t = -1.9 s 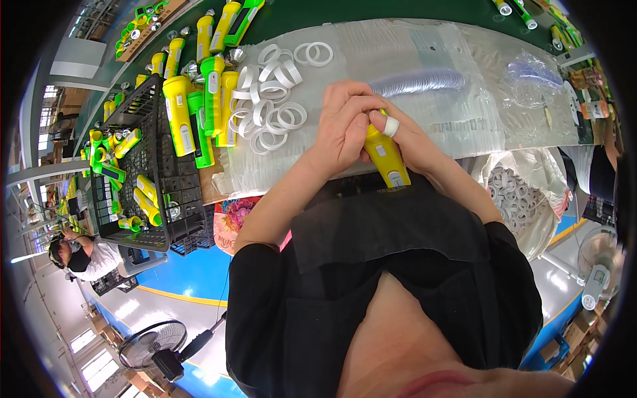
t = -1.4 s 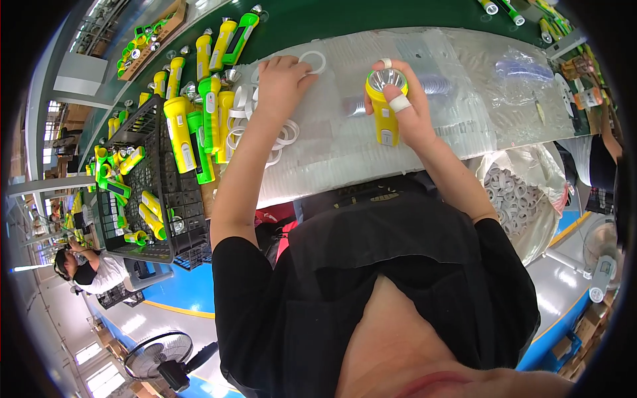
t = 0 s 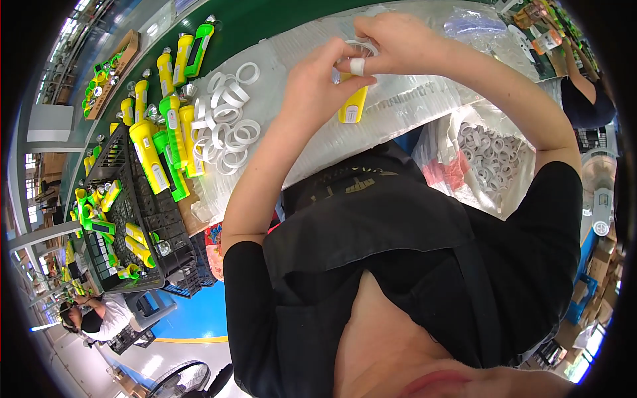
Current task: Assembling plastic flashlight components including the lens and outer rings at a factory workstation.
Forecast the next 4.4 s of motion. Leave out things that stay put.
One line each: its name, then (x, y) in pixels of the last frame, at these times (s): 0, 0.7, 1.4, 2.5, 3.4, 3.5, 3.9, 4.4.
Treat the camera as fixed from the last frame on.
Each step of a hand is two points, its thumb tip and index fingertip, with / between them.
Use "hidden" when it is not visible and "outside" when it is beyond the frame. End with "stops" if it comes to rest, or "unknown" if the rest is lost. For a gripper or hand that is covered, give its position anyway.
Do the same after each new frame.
yellow flashlight: (354, 95) (370, 94) outside outside stops
green flashlight: (199, 50) (199, 50) (213, 39) (327, 136) (344, 122) (339, 124) (324, 124) (333, 83)
white plastic ring: (360, 50) (399, 70) outside outside stops
left hand: (370, 80)/(354, 57) (377, 151)/(365, 73) (224, 48)/(207, 30) (312, 106)/(316, 88) (312, 102)/(301, 78) (319, 104)/(319, 78) (310, 95)/(324, 77) (261, 72)/(248, 55)
right hand: (354, 69)/(368, 39) (387, 94)/(367, 52) outside (313, 120)/(295, 115) (332, 93)/(319, 91) (326, 98)/(312, 96) (313, 95)/(300, 92) (323, 74)/(309, 62)

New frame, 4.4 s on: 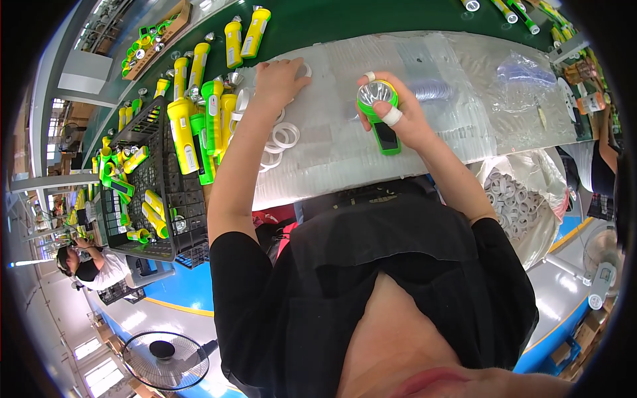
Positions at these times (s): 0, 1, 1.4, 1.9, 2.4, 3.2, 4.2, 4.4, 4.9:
green flashlight: (382, 119) (384, 127) (391, 127) (395, 132) (400, 134) (407, 128) (466, 8) stops
yellow flashlight: (255, 33) (255, 33) (255, 33) (255, 33) (255, 33) (255, 33) (297, 15) (354, 41) (371, 171)
white plastic ring: (301, 70) (396, 49) (366, 89) (396, 96) (407, 98) (429, 99) (470, 7) stops
left hand: (309, 75)/(299, 54) (401, 63)/(401, 30) (370, 115)/(366, 89) (394, 132)/(391, 98) (418, 124)/(406, 95) (418, 136)/(411, 70) (306, 25)/(291, 5) (359, 60)/(337, 17) (348, 95)/(366, 96)
right hand: (373, 100)/(361, 82) (366, 110)/(359, 87) (375, 107)/(367, 83) (406, 113)/(408, 79) (416, 111)/(422, 85) (425, 117)/(429, 85) outside (364, 18)/(361, 25) (365, 160)/(349, 134)

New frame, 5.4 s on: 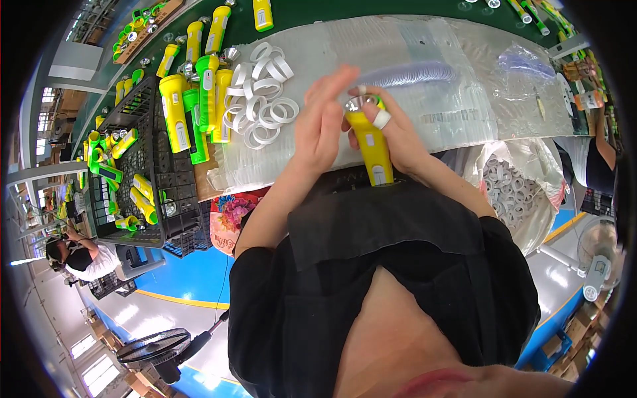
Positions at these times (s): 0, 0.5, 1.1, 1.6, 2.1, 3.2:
yellow flashlight: (371, 144) (390, 135) (360, 145) (377, 93) (390, 92) (408, 106)
white plastic ring: (284, 109) (284, 109) (284, 109) (320, 84) (371, 54) (409, 68)
left hand: (344, 104)/(349, 76) (351, 101)/(341, 69) (356, 113)/(370, 91) (294, 111)/(304, 85) (379, 85)/(374, 58) (416, 94)/(405, 63)
right hand: (365, 102)/(350, 93) (384, 96)/(368, 89) (365, 102)/(347, 91) (381, 73)/(365, 53) (377, 74)/(367, 50) (421, 81)/(420, 58)

